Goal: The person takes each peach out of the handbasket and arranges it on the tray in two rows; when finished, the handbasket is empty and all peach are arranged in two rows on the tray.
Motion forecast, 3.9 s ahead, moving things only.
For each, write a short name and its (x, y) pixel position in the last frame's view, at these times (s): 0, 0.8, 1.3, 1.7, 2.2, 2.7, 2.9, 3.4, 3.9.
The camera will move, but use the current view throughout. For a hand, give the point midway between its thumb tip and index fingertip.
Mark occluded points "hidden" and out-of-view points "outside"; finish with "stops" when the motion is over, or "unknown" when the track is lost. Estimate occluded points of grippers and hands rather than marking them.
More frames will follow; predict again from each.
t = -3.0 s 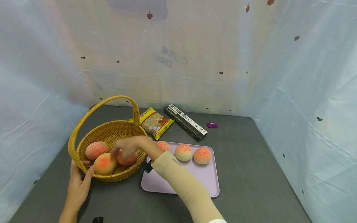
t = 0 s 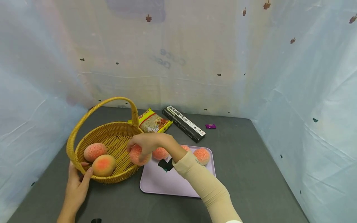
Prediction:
red speckled peach: (139, 155) (156, 169) (157, 176) (158, 179) stops
right hand: (131, 157) (148, 173) (151, 181) (151, 184) (151, 185) (151, 186) (150, 185) (145, 179) (125, 165)

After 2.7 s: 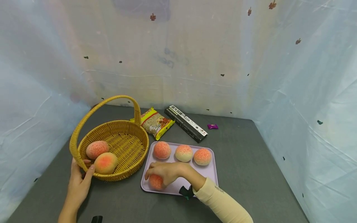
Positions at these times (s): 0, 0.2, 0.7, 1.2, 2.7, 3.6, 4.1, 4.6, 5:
yellow peach with red blush: (106, 163) (106, 163) (106, 163) (106, 163) (106, 164) (113, 166) (113, 161) (125, 143) (143, 139)
right hand: (152, 185) (151, 184) (146, 178) (127, 164) (93, 168) (105, 170) (103, 161) (117, 142) (137, 138)

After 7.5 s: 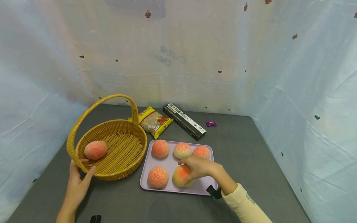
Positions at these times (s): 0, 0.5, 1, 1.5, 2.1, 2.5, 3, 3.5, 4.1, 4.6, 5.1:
pink speckled peach: (96, 150) (96, 150) (96, 150) (96, 150) (96, 150) (96, 150) (95, 151) (95, 152) (97, 154) (109, 160) (114, 163)
right hand: (179, 175) (180, 174) (173, 152) (135, 141) (105, 137) (94, 141) (86, 151) (84, 156) (86, 160) (100, 168) (106, 168)

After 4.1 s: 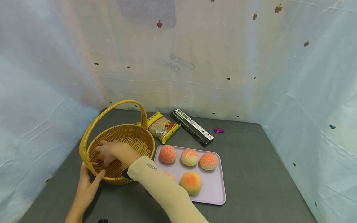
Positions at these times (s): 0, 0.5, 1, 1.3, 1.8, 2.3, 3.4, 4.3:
pink speckled peach: (107, 156) (118, 163) (122, 166) (121, 165) (132, 152) (160, 145) (213, 182) hidden
right hand: (96, 162) (109, 170) (114, 171) (112, 168) (122, 152) (155, 145) (208, 183) unknown

